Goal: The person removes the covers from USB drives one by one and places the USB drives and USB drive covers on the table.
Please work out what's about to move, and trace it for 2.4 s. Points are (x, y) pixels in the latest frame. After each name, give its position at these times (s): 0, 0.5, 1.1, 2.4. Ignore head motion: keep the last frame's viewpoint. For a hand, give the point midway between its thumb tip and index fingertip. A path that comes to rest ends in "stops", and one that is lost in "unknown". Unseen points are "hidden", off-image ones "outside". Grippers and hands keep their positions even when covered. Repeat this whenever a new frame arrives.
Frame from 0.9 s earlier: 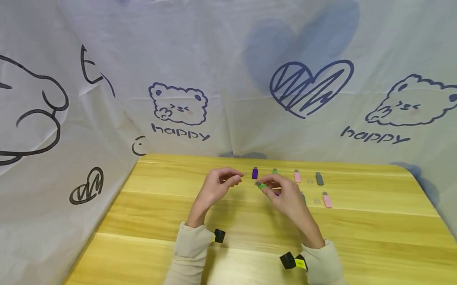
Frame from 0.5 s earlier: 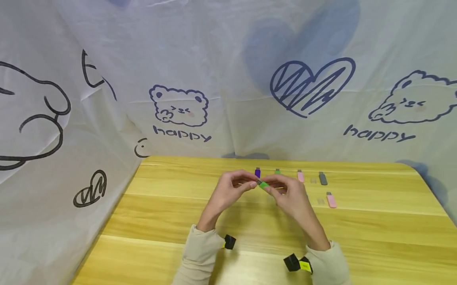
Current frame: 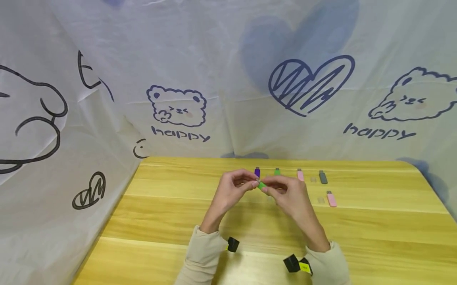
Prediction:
green USB drive: (262, 185) (268, 184) (261, 188) (256, 197)
clear plastic USB cover: (258, 182) (240, 174) (234, 175) (240, 187)
left hand: (255, 180) (239, 172) (231, 174) (237, 184)
right hand: (258, 183) (267, 182) (259, 184) (273, 182)

